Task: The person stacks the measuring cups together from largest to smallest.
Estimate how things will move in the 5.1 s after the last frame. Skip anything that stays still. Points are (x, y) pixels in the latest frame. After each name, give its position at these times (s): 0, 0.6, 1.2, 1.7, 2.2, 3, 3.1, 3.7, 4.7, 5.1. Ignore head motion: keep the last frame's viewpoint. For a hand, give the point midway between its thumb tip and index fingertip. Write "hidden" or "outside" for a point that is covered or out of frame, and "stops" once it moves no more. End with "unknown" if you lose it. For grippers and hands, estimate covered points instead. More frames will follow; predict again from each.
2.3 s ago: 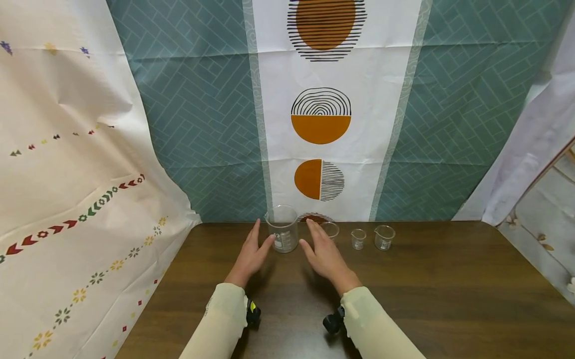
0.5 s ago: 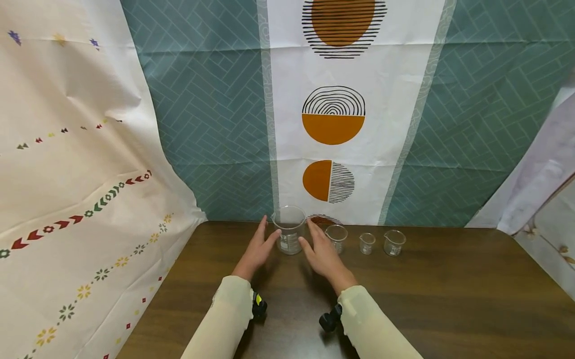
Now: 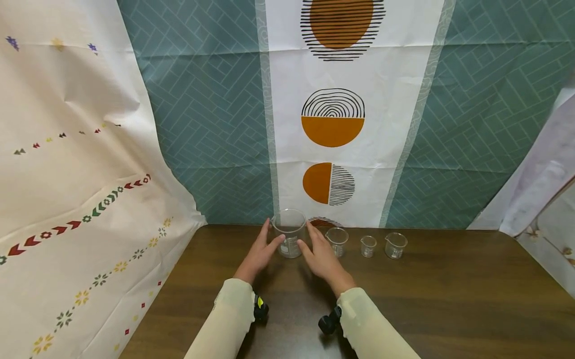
large glass beaker: (289, 234) (289, 234) (289, 234) (289, 233) (289, 233) (289, 233) (288, 234) (288, 237) (293, 246) (294, 250)
left hand: (273, 226) (276, 225) (277, 226) (278, 227) (281, 226) (281, 226) (281, 227) (280, 229) (285, 239) (286, 242)

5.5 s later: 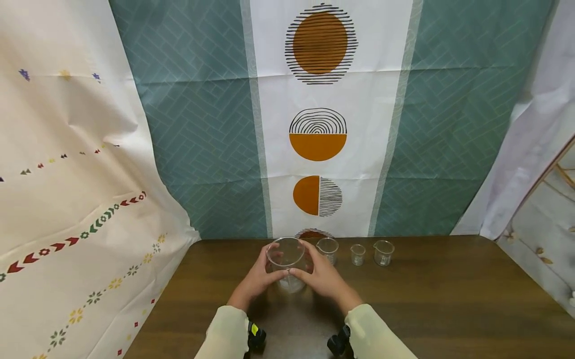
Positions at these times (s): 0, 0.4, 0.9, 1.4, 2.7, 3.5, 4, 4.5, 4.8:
large glass beaker: (288, 264) (291, 268) (297, 274) (299, 280) (306, 293) stops
left hand: (280, 258) (282, 262) (287, 268) (290, 274) (298, 285) (298, 286) (301, 283) (305, 286) (305, 286)
right hand: (292, 255) (294, 260) (300, 266) (304, 272) (312, 284) stops

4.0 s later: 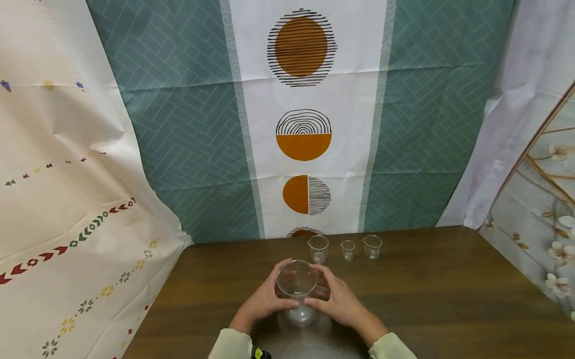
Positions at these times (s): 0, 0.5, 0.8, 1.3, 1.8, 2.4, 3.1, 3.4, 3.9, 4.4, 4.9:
right hand: (304, 282) (305, 283) (305, 284) (305, 284) (306, 285) (312, 282) (315, 276) (316, 274) (317, 270) (317, 266) (316, 262)

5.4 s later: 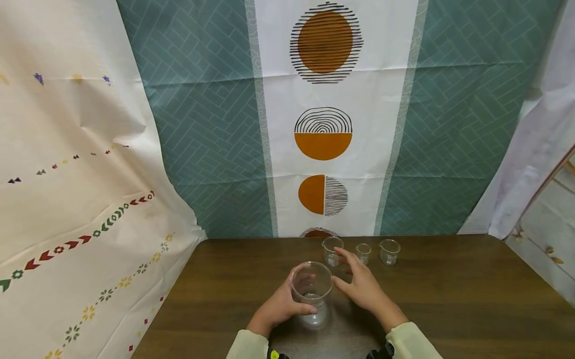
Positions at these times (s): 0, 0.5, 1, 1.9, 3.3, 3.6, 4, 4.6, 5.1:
right hand: (331, 263) (332, 263) (333, 260) (332, 256) (336, 248) (335, 246) (334, 244) stops

